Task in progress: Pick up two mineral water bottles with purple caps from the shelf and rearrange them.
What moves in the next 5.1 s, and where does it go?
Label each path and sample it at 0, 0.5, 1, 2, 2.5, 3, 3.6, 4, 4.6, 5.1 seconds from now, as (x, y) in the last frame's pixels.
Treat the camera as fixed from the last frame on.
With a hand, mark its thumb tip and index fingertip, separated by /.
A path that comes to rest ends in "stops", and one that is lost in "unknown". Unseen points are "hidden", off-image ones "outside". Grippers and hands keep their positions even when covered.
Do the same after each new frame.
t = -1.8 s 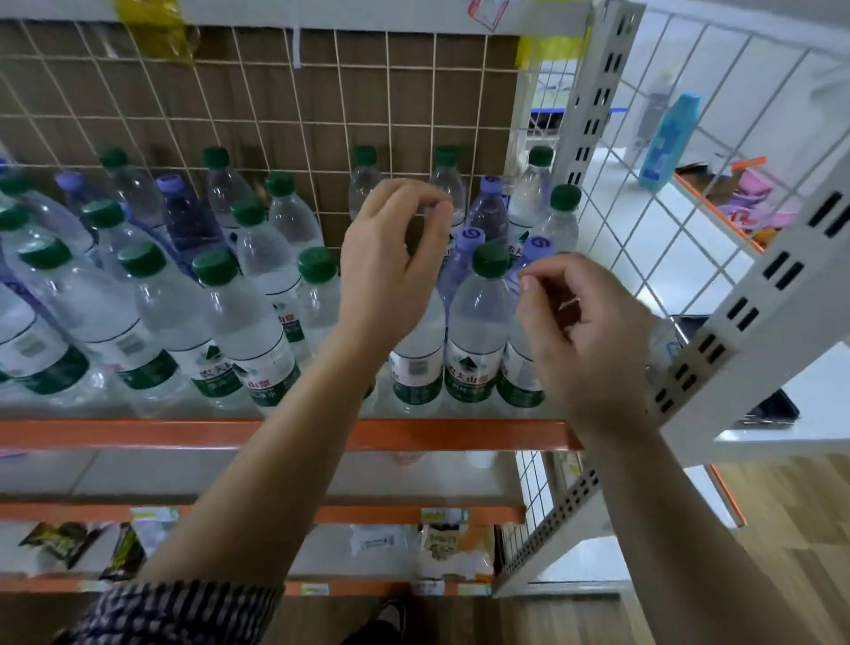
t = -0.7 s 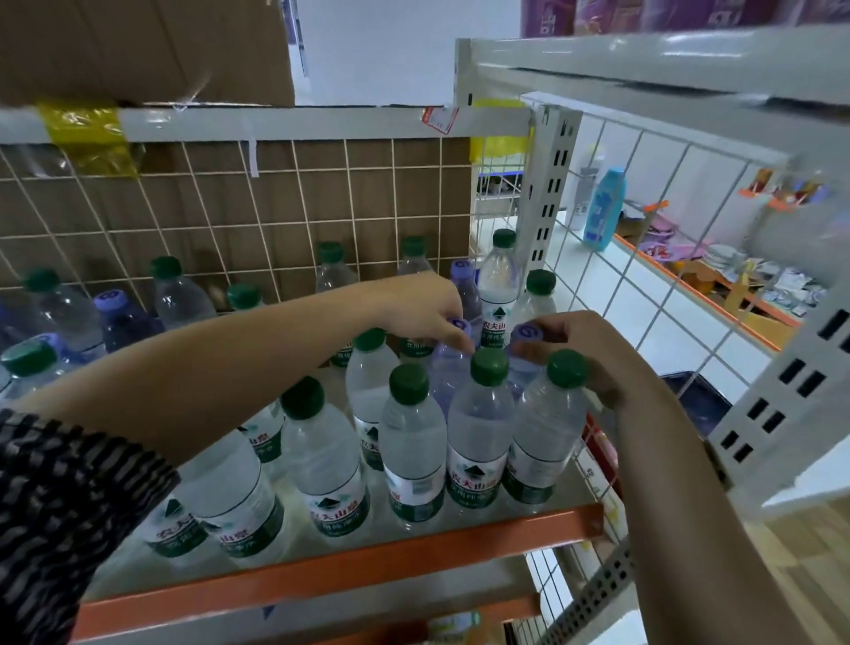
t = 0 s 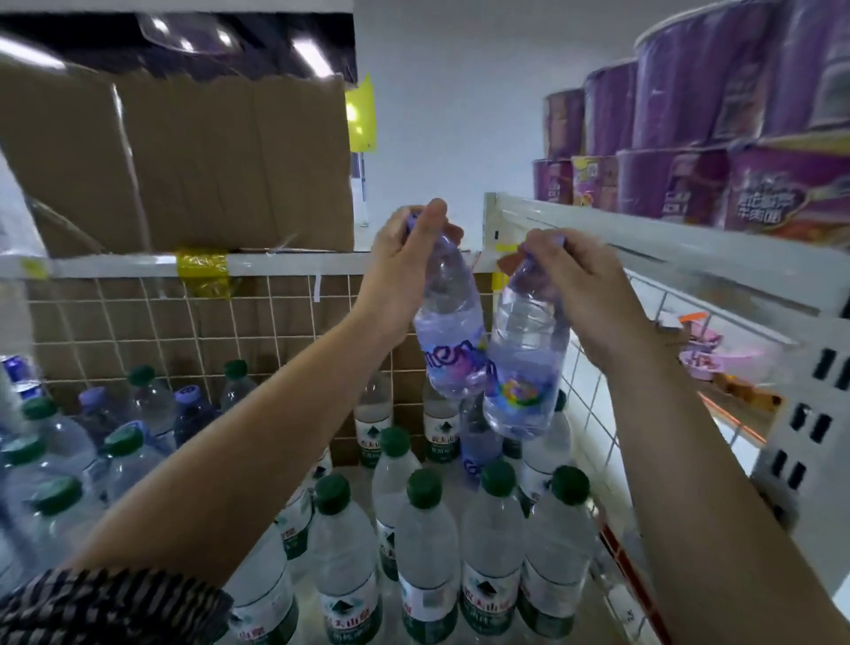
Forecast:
purple-capped water bottle: (449, 319) (274, 418) outside outside outside outside outside outside outside outside
purple-capped water bottle: (526, 346) (422, 407) outside outside outside outside outside outside outside outside
left hand: (437, 206)/(451, 237) (270, 203)/(302, 266) outside outside outside outside outside outside outside outside
right hand: (524, 230)/(510, 259) (418, 230)/(400, 265) outside outside outside outside outside outside outside outside

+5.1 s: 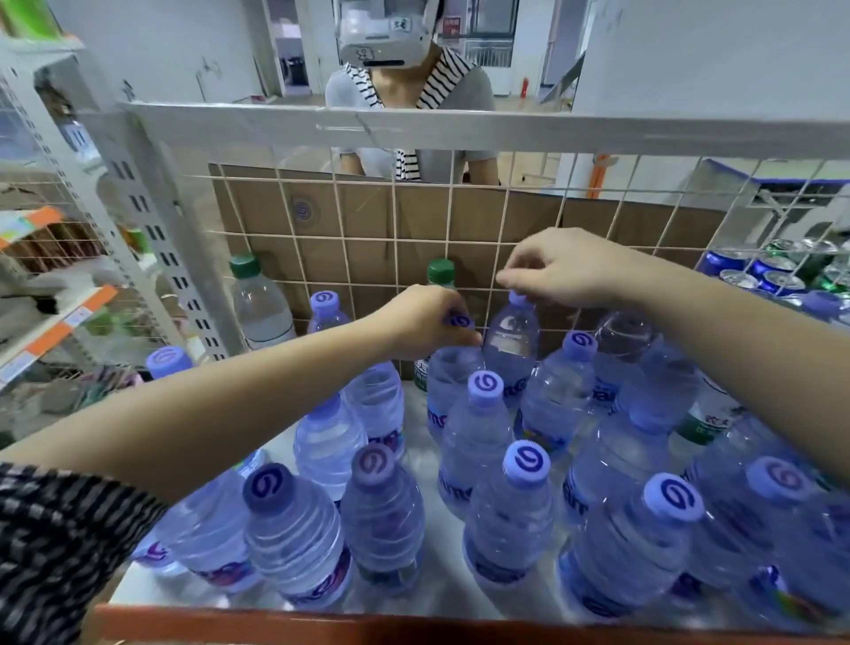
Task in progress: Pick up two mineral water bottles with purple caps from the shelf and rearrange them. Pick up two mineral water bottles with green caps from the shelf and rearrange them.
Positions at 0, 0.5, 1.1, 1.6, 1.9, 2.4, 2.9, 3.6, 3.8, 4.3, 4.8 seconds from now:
green-capped water bottle: (262, 313) (262, 313) (264, 326) (246, 192) (210, 163) hidden hidden outside outside outside outside
green-capped water bottle: (438, 282) (438, 282) (427, 331) (391, 190) (451, 141) (740, 404) outside outside outside outside outside
left hand: (477, 334)/(464, 327) (269, 216)/(257, 212) (275, 277)/(250, 288) (223, 76)/(228, 78) outside unknown
right hand: (493, 274)/(503, 282) (418, 279)/(440, 269) (408, 282)/(423, 283) (388, 49)/(399, 89) outside unknown

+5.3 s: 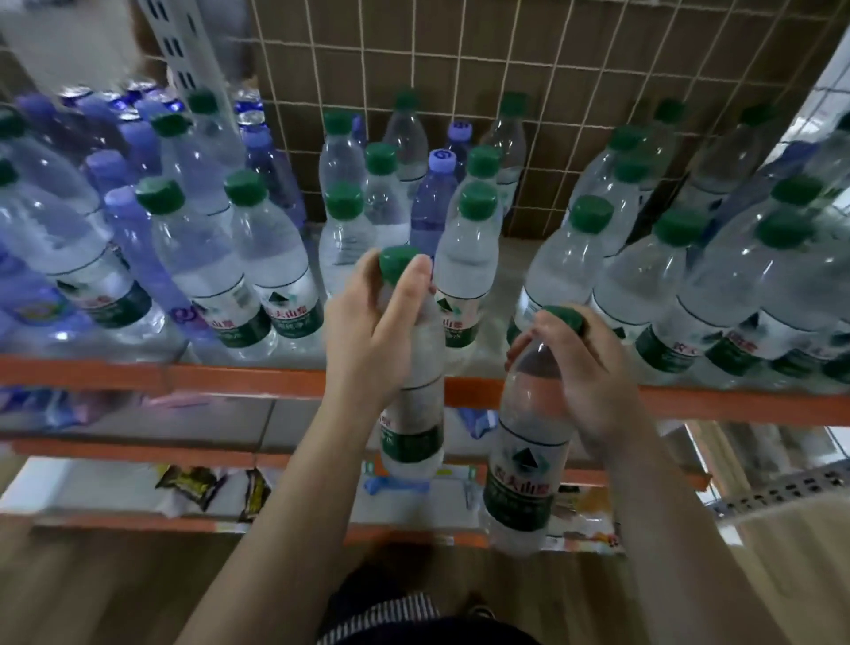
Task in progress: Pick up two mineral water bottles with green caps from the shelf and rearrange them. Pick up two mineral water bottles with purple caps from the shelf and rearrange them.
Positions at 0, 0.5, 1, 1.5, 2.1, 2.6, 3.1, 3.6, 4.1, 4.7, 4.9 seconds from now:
green-capped water bottle: (414, 372) (413, 290) (409, 297) stops
green-capped water bottle: (530, 439) (515, 414) (533, 407) (637, 117) (563, 130) (525, 231) (513, 232) stops
purple-capped water bottle: (357, 136) (357, 136) (357, 136) (357, 136) (357, 136) (357, 136) (357, 136) (357, 136) (365, 149) outside outside
purple-capped water bottle: (458, 149) (458, 149) (458, 149) (458, 149) (458, 149) (458, 149) (458, 149) (458, 149) (447, 160) (498, 22) outside
left hand: (418, 255)/(424, 279) (423, 203)/(417, 218) (435, 212)/(411, 183) (474, 138)/(460, 150) (463, 145)/(456, 153) (465, 146)/(465, 160) (394, 50)/(389, 62) (373, 87)/(363, 99) (369, 149)/(360, 145) outside outside
right hand: (536, 315)/(523, 327) (525, 288)/(510, 309) (549, 278)/(534, 297) outside outside (528, 168)/(547, 162) (484, 65)/(487, 76) (445, 148)/(457, 135) (440, 151)/(470, 139) outside outside

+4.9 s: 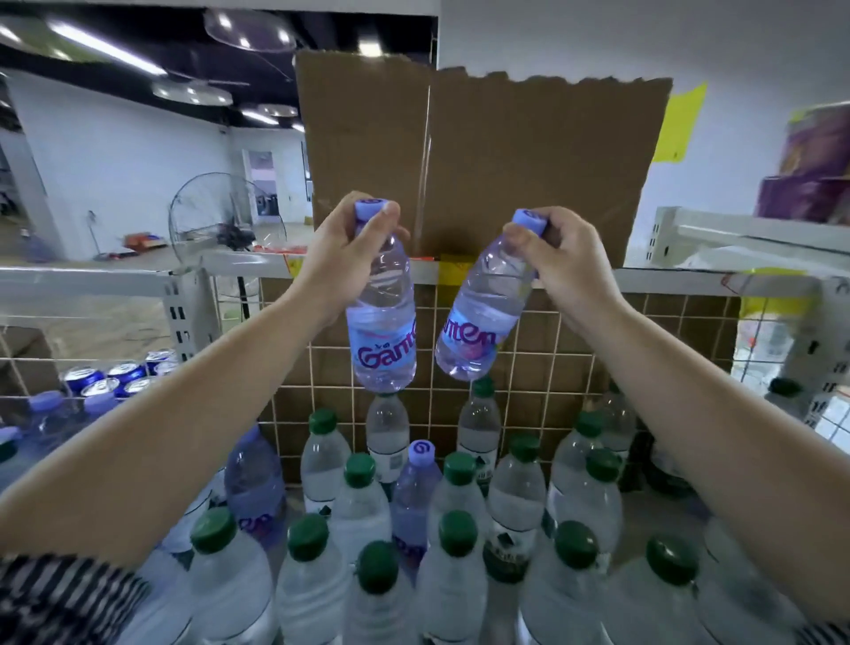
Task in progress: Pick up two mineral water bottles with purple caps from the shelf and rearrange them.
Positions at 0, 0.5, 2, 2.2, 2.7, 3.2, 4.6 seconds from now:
purple-capped water bottle: (381, 303) (495, 507) hidden hidden outside outside outside
purple-capped water bottle: (486, 301) (632, 452) hidden outside outside outside outside
left hand: (392, 204)/(389, 221) (470, 246)/(463, 292) unknown
right hand: (504, 226)/(512, 225) (628, 260)/(610, 283) outside outside outside outside outside

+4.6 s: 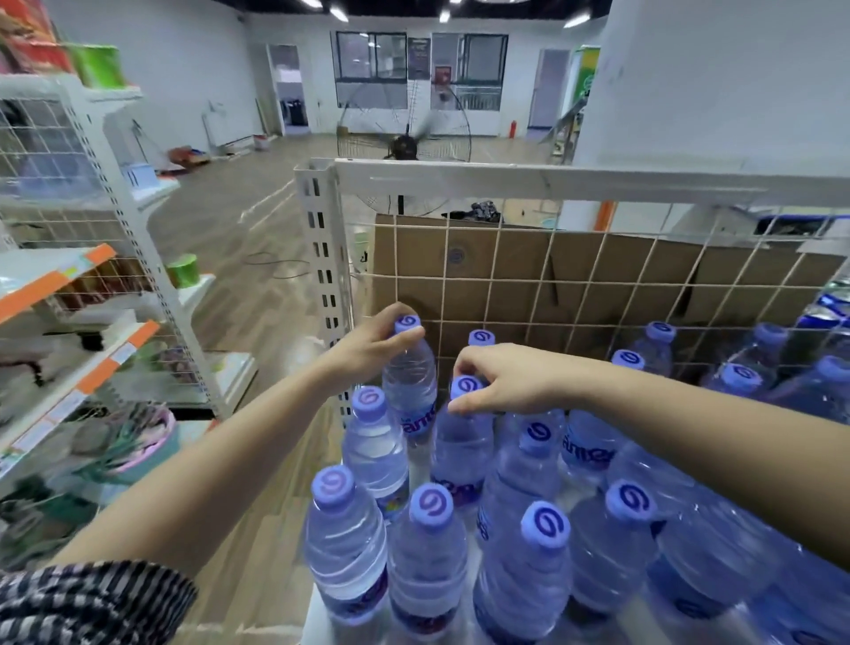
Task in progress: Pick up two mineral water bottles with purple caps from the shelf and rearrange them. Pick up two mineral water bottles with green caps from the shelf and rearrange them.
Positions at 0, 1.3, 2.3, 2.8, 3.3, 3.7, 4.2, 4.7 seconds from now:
left hand: (423, 329)/(418, 334) outside outside outside outside outside outside outside
right hand: (443, 402)/(457, 384) outside outside outside outside outside outside outside

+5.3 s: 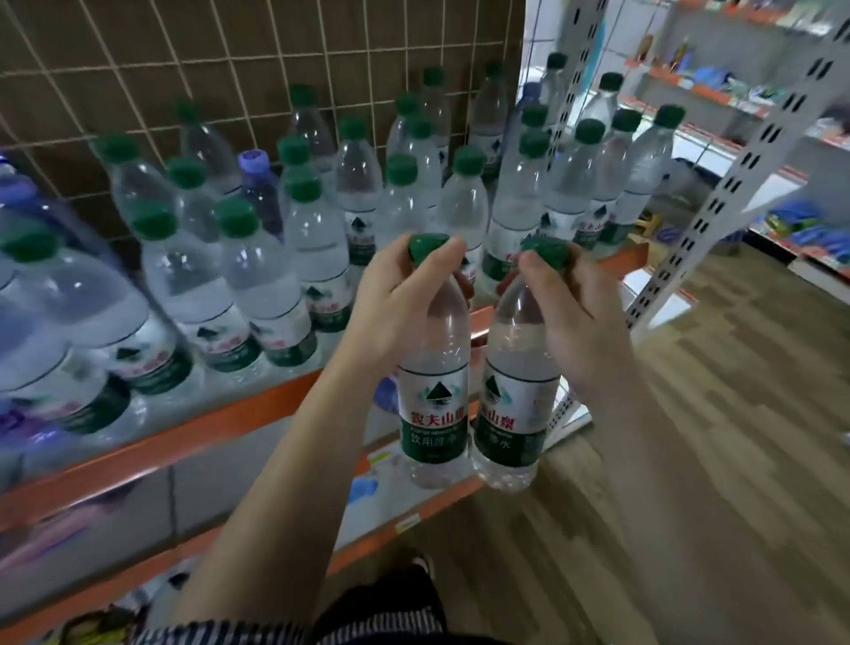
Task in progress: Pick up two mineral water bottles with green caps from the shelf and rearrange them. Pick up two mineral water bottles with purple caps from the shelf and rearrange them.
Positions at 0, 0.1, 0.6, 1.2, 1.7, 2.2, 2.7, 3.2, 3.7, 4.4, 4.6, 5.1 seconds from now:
green-capped water bottle: (433, 372) (462, 333) (567, 154) outside outside (518, 107) (502, 137) (503, 126) (503, 126) hidden hidden hidden
green-capped water bottle: (519, 372) (543, 335) (629, 159) outside (602, 19) (559, 132) (555, 144) (555, 144) (555, 144) hidden hidden hidden
purple-capped water bottle: (519, 122) (519, 122) (519, 122) (519, 122) (519, 122) (519, 122) (519, 122) (519, 122) (545, 90) outside outside outside
left hand: (457, 238)/(453, 279) (481, 205)/(478, 246) (583, 22)/(576, 75) outside outside (519, 72)/(508, 82) (502, 108)/(493, 111) (501, 83)/(487, 108) (487, 36)/(478, 67) outside (271, 50)/(280, 66) (271, 173)/(267, 172)
right hand: (523, 251)/(510, 273) (551, 212)/(536, 238) (653, 6)/(629, 39) outside outside (558, 98)/(560, 91) (550, 82)/(553, 101) (524, 86)/(521, 75) (524, 67)/(545, 68) outside outside outside

